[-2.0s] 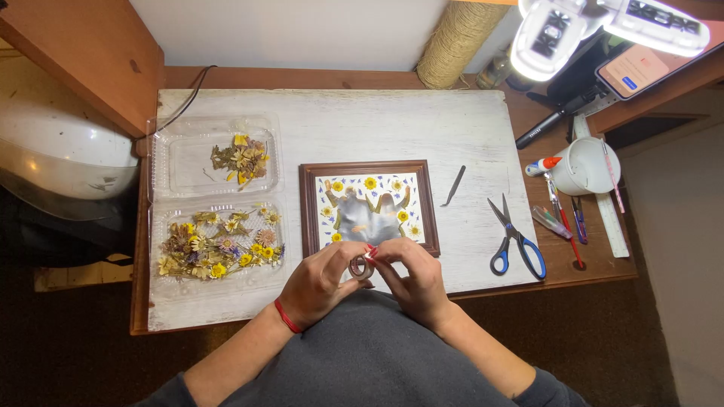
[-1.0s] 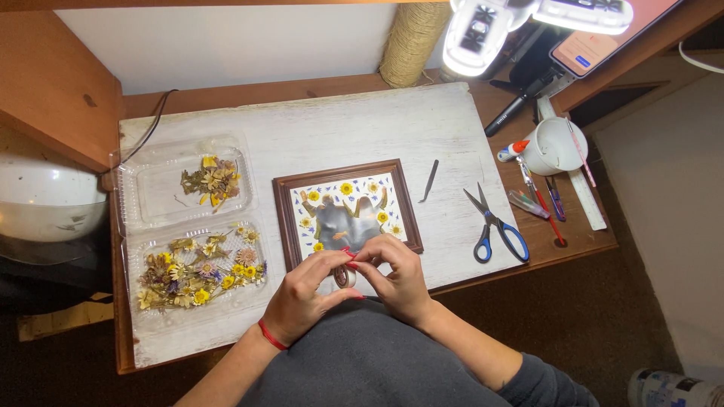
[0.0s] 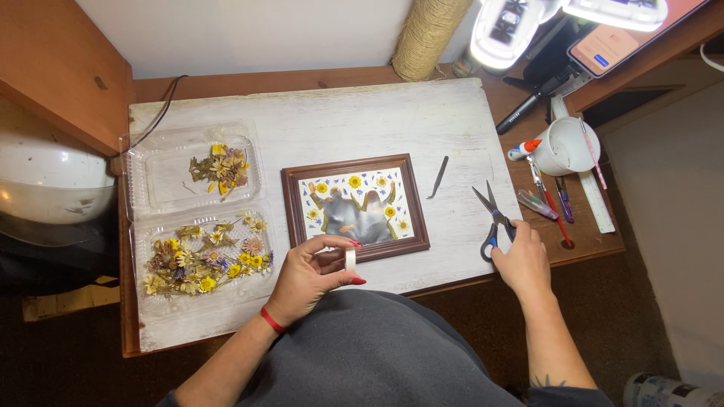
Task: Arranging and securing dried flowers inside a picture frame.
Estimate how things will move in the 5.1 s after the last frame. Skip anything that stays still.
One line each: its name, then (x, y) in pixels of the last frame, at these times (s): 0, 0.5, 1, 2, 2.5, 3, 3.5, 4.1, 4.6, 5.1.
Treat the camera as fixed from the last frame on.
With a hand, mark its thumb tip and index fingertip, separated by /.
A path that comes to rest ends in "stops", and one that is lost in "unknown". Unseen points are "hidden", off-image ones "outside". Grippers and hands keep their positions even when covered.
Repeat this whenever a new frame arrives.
small roll of white tape: (350, 260) (345, 256) (345, 257) (348, 270) (349, 261) (303, 153) (303, 127) stops
blue and black scissors: (499, 218) (500, 225) (432, 259) (410, 267) (409, 269) (506, 201) stops
small snippet of tape: hidden hidden hidden hidden hidden hidden hidden (375, 157) (392, 193) (392, 195)
left hand: (355, 274)/(354, 247) (349, 272)/(351, 245) (349, 271)/(350, 247) (353, 280)/(355, 258) (354, 279)/(355, 248) (319, 163)/(321, 132) (313, 137)/(320, 112) (356, 163)/(372, 157) (384, 206)/(396, 194) (381, 206)/(395, 194)
right hand: (494, 250)/(516, 222) (499, 256)/(526, 226) (456, 284)/(442, 244) (432, 290)/(411, 250) (439, 291)/(412, 254) (499, 231)/(519, 201) (503, 229)/(523, 204) (427, 199)/(414, 195) (405, 201)/(385, 199) (406, 203)/(386, 200)

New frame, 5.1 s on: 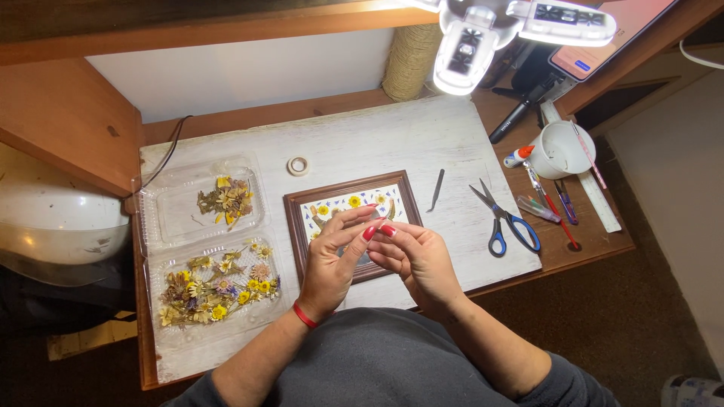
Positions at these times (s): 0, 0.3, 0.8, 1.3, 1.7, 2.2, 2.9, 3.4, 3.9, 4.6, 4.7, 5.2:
small snippet of tape: (379, 223) (377, 218) (383, 223) (382, 224) (381, 225) (381, 225) (382, 233) (384, 235) (376, 223) (390, 230) stops
left hand: (368, 235)/(381, 222) (353, 228)/(374, 222) (337, 225)/(374, 213) (338, 231)/(357, 201) (337, 230)/(357, 202) (342, 233)/(356, 200) (342, 237)/(355, 197) (344, 237)/(380, 220) (323, 219)/(374, 223) (351, 238)/(390, 233) stops
right hand: (393, 228)/(376, 227) (391, 235)/(398, 201) (389, 235)/(413, 187) (387, 237)/(406, 191) (387, 238)/(404, 193) (388, 235)/(400, 193) (393, 234)/(387, 228) (396, 234)/(390, 233) (436, 226)/(434, 225) (400, 238)/(393, 238) stops

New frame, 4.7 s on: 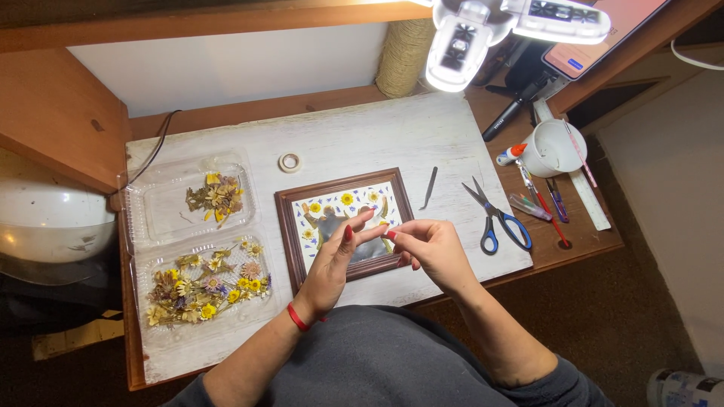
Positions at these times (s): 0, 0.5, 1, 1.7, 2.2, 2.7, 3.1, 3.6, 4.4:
curved metal tweezers: (430, 188) (430, 188) (430, 188) (430, 188) (428, 186) (420, 174) (403, 183) (371, 211) (381, 210)
small snippet of tape: (385, 227) (385, 230) (375, 233) hidden hidden (369, 213) stops
left hand: (345, 235)/(384, 230) (344, 233)/(382, 229) (320, 213)/(373, 224) (319, 216)/(364, 219) (316, 217)/(360, 218) (303, 206)/(362, 214) (294, 207)/(355, 203) (297, 210)/(357, 210) (297, 219)/(356, 210)
right hand: (394, 235)/(387, 236) (393, 237)/(388, 236) (456, 224)/(457, 221) (460, 214)/(461, 213) (429, 197)/(434, 201) (418, 190)/(417, 189) (394, 200)/(401, 197) (373, 221)/(377, 215) (379, 222)/(379, 213)

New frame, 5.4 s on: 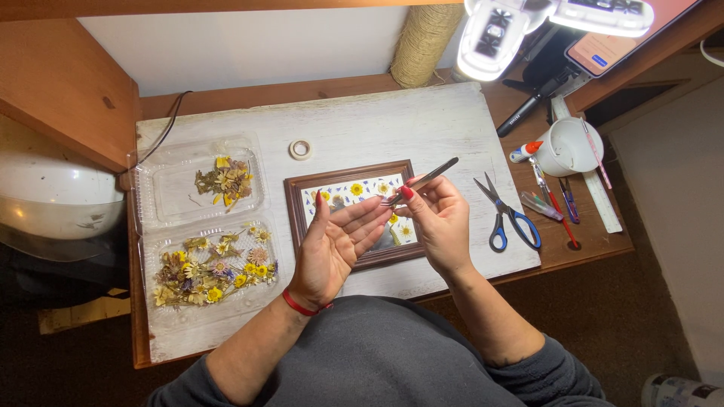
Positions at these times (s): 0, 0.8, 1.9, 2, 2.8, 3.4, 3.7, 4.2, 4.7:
curved metal tweezers: (422, 181) (421, 172) (420, 169) (431, 167) (486, 170) (411, 193) (400, 204) stops
small yellow dried flower: (382, 188) (382, 188) (388, 186) (401, 180) (431, 180) stops
small snippet of tape: (384, 205) hidden hidden hidden hidden (372, 215) (370, 219) (369, 222) (367, 233)
left hand: (316, 200)/(377, 201) (390, 213)/(387, 173) (389, 209)/(382, 171) (370, 198)/(369, 164) (311, 192)/(345, 187) (302, 206)/(366, 220) stops
right hand: (409, 192)/(408, 184) (413, 178)/(420, 180) (409, 177)/(412, 181) (426, 176)/(428, 177) (479, 169)/(479, 171) (402, 207)/(393, 195) (391, 214)/(386, 207) (388, 210)/(383, 212) (389, 217)/(387, 216)

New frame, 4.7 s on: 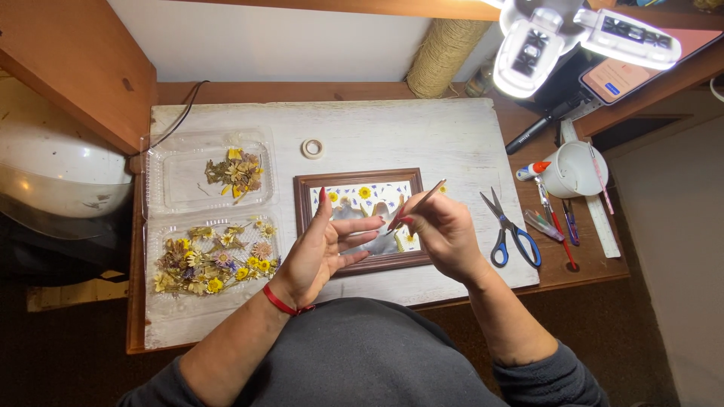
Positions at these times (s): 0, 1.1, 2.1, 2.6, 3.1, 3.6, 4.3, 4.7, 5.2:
curved metal tweezers: (415, 207) (412, 201) (416, 190) (420, 192) (442, 180) (428, 179) stops
small snippet of tape: (380, 232) (382, 227) (386, 214) (385, 212) (416, 197) hidden hidden hidden hidden
left hand: (320, 199)/(380, 224) (324, 199)/(384, 225) (328, 193)/(384, 217) (333, 194)/(384, 209) (353, 203)/(351, 179) (374, 194)/(391, 170) (383, 201)/(400, 179) stops
right hand: (405, 218)/(402, 216) (402, 211)/(399, 213) (406, 203)/(403, 199) (405, 200)/(405, 200) (429, 186)/(428, 187) (419, 184)/(425, 182) stops

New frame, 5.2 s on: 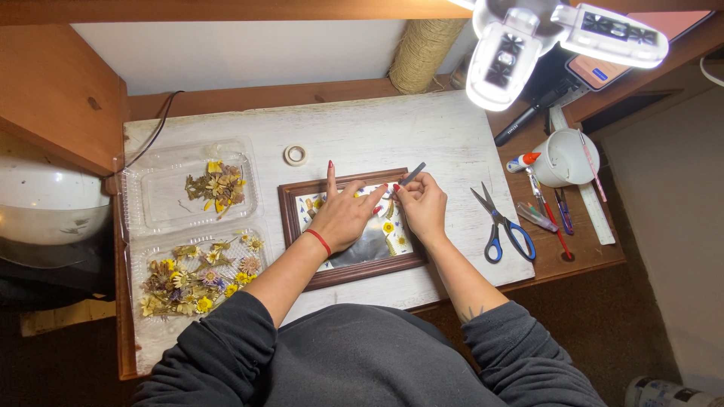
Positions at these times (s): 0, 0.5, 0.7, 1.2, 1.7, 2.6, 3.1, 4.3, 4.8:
curved metal tweezers: (407, 180) (413, 179) (412, 179) (405, 180) (404, 179) (465, 177) (449, 174) (406, 179) (409, 182)
small yellow dried flower: hidden hidden hidden hidden hidden hidden (421, 188) (385, 197) (385, 197)
left hand: (367, 206)/(385, 184) (376, 212)/(384, 188) (377, 213)/(385, 188) (377, 215)/(383, 189) (378, 213)/(382, 190) (428, 213)/(436, 184) (387, 184)/(391, 158) (377, 231)/(386, 194) (384, 237)/(385, 193)
right hand: (398, 186)/(403, 181) (405, 184)/(409, 179) (404, 184)/(408, 177) (396, 185)/(400, 181) (397, 187)/(401, 181) (464, 181)/(463, 177) (447, 179)/(444, 175) (403, 187)/(404, 188) (404, 186)/(405, 187)

